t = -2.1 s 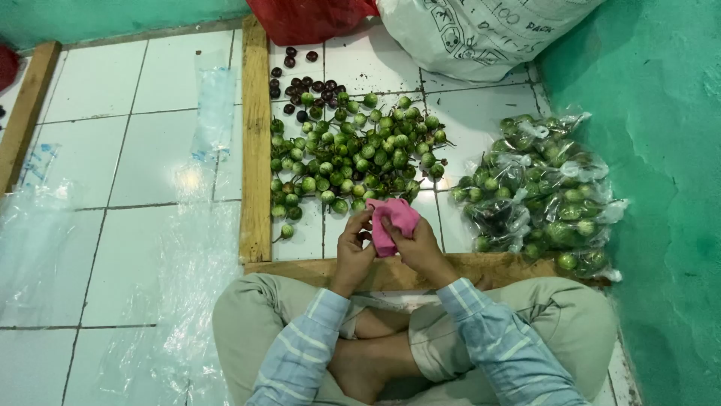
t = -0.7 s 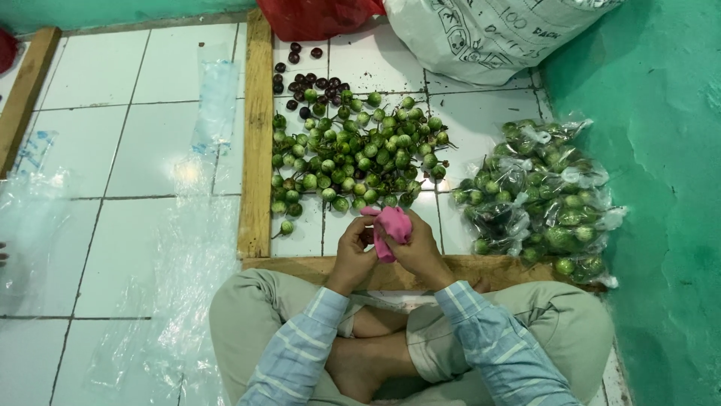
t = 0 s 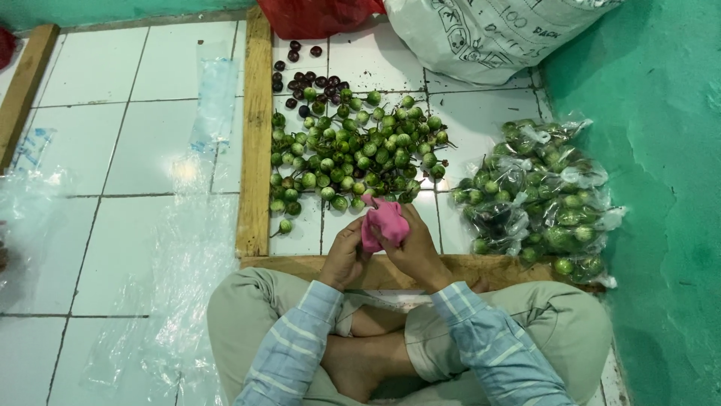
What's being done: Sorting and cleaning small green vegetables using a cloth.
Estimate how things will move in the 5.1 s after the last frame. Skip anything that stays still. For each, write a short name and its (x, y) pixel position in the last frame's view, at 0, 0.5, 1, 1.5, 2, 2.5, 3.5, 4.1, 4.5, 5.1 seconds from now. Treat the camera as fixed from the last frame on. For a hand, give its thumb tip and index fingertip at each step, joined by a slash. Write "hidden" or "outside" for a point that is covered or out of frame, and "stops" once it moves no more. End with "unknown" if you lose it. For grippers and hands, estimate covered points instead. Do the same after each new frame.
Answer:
pink cloth: (384, 223) (389, 222) (383, 222) (396, 219) (394, 217) (411, 213) (423, 212) (429, 214) (435, 211) (475, 193)
small dark purple eggplant: (367, 227) (366, 223) (365, 221) (369, 214) (372, 234) (377, 224) (352, 245) (362, 245) (363, 245) (368, 246)
left hand: (371, 225)/(375, 213) (363, 212)/(371, 214) (361, 213)/(370, 211) (363, 214)/(369, 208) (390, 239)/(384, 221) (386, 234)/(382, 209) (361, 244)/(350, 242) (373, 249)/(361, 236) (373, 246)/(360, 234) (375, 212)/(369, 203)
right hand: (375, 232)/(382, 213) (381, 224)/(374, 219) (363, 229)/(370, 214) (384, 210)/(374, 221) (375, 218)/(380, 219) (403, 188)/(402, 198) (418, 208)/(421, 211) (420, 206)/(421, 209) (430, 197)/(425, 202) (472, 178)/(470, 182)

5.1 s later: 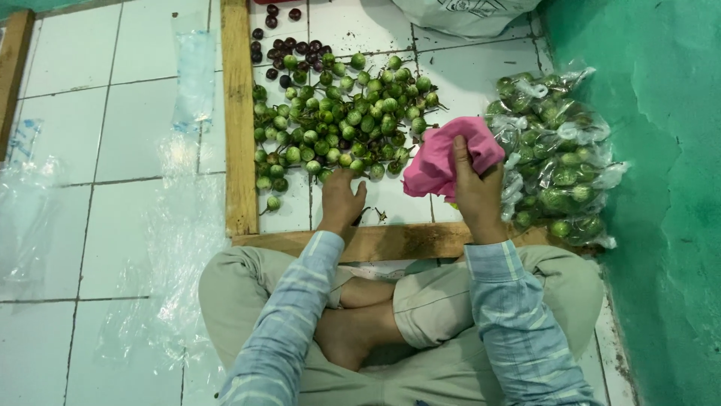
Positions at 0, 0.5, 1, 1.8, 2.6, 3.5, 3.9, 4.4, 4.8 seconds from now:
pink cloth: (451, 157) (442, 146) (436, 147) (381, 196) (352, 210) (359, 207) (365, 199) (350, 215) (350, 212)
small dark purple eggplant: hidden hidden hidden hidden (316, 219) (329, 224) (330, 219) stops
left hand: (361, 183)/(355, 175) (383, 147)/(368, 151) (386, 141)/(375, 149) (384, 211)/(381, 194) (355, 224)/(337, 193) (361, 226)/(353, 207) (349, 213)/(345, 198) (340, 210)/(345, 205) (348, 215)/(348, 208)
right hand: (447, 140)/(446, 145) (443, 135)/(440, 150) (433, 135)/(429, 151) (364, 213)/(372, 197) (338, 214)/(344, 226) (353, 220)/(350, 204) (352, 186)/(348, 195) (350, 222)/(347, 215) (333, 221)/(345, 208)

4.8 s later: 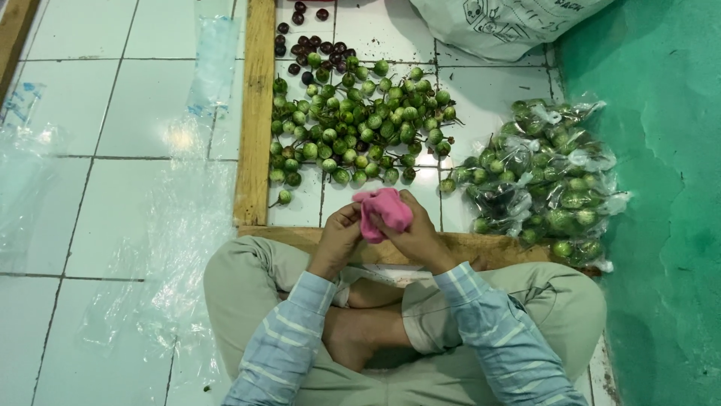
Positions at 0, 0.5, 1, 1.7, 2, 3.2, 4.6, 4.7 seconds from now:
pink cloth: (383, 212) (415, 195) (380, 218) (386, 214) (400, 204) (398, 199) (386, 217) (387, 214)
small dark purple eggplant: (376, 217) (379, 218) (372, 217) (364, 215) (339, 213) (356, 212) hidden hidden
left hand: (374, 216)/(374, 209) (378, 219)/(379, 205) (361, 209)/(366, 204) (365, 206)/(365, 194) (352, 208)/(341, 207) (339, 167)/(333, 165) (390, 225)/(383, 211) (390, 224)/(383, 213)
right hand: (366, 219)/(377, 207) (406, 187)/(401, 194) (388, 224)/(380, 216) (390, 222)/(387, 216) (400, 210)/(399, 196) (392, 208)/(394, 185) (392, 227)/(378, 206) (394, 228)/(381, 207)

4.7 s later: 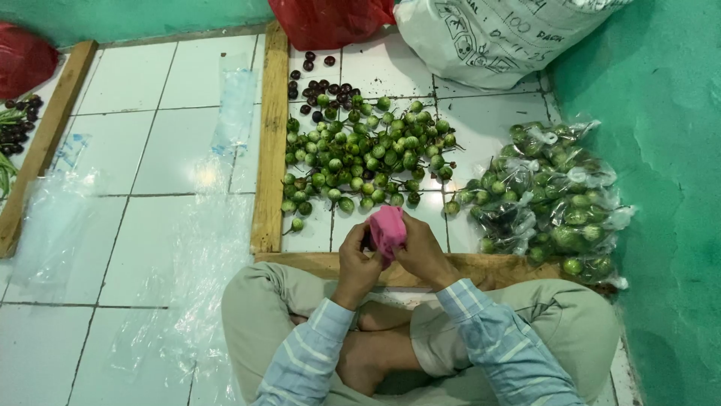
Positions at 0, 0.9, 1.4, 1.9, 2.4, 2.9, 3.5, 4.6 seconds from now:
pink cloth: (388, 230) (377, 233) (387, 228) (388, 227) (383, 232) (390, 220) (410, 206) (417, 212)
small dark purple eggplant: (370, 239) hidden hidden (364, 238) (364, 236) (363, 235) (373, 231) (388, 239)
left hand: (390, 239)/(383, 229) (365, 224)/(375, 231) (372, 232)/(375, 222) (364, 219)/(371, 215) (369, 225)/(379, 224) (384, 234)/(371, 219) (387, 235)/(382, 220) (396, 245)/(388, 230)
right hand: (394, 243)/(381, 223) (382, 239)/(377, 232) (373, 232)/(375, 225) (386, 233)/(381, 216) (381, 242)/(381, 227) (369, 229)/(381, 202) (403, 209)/(410, 192) (409, 219)/(412, 208)

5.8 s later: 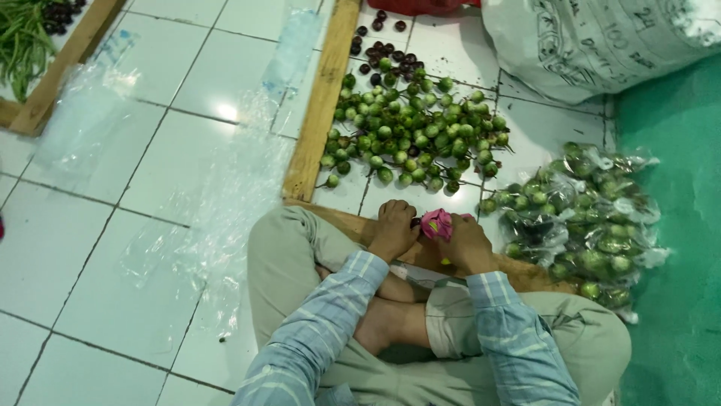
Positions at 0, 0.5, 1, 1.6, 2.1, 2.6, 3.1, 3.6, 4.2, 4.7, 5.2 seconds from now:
pink cloth: (437, 227) (464, 233) stops
small clear plastic bag: hidden hidden (254, 183) (247, 184) (314, 158) (452, 188) (453, 178) (427, 154) (439, 187) (442, 174) (421, 170)
left hand: (417, 227)/(414, 217) (319, 182)/(309, 175) (259, 205)/(236, 183) (241, 190)/(247, 190) (343, 180)/(321, 162) (452, 179)/(446, 188) (452, 178)/(441, 191) (432, 184)/(419, 193) (427, 186)/(419, 189) (426, 192)/(433, 187) (401, 167)/(401, 171)
right hand: (439, 237)/(450, 220) (365, 224)/(364, 214) (266, 194)/(274, 190) (260, 183)/(263, 164) (367, 165)/(366, 166) (462, 192)/(451, 187) (456, 191)/(444, 187) (446, 196)/(447, 186) (456, 189)/(447, 192) (462, 193)/(469, 176) (421, 220)/(434, 191)

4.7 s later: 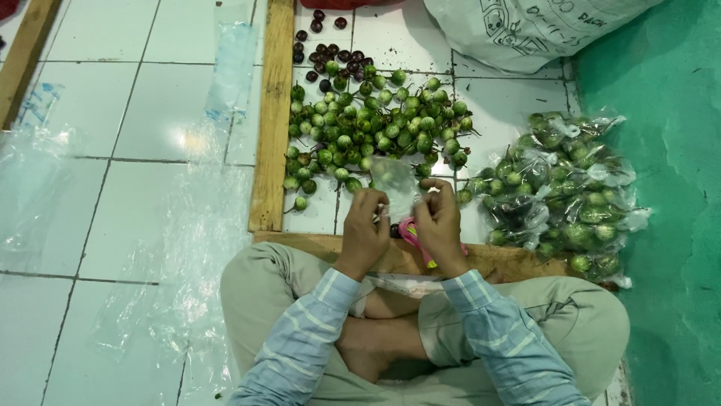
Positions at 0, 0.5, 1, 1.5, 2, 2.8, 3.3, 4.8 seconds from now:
small dark purple eggplant: (392, 230) (392, 230) (394, 229) (394, 226) (408, 191) (391, 200) (390, 201) (395, 208)
small clear plastic bag: (395, 187) (372, 188) (373, 191) (375, 191) (369, 184) (379, 210) (384, 213) (386, 204)
left hand: (383, 209)/(388, 204) (351, 190)/(351, 194) (353, 190)/(354, 195) (354, 191)/(356, 196) (347, 190)/(351, 181) (379, 196)/(383, 193) (380, 197)/(384, 195) (390, 220)/(380, 197)
right hand: (419, 203)/(423, 185) (388, 232)/(396, 199) (402, 230)/(394, 224) (397, 232)/(398, 225) (407, 197)/(420, 171) (390, 213)/(402, 174) (394, 206)/(394, 192) (398, 202)/(398, 186)

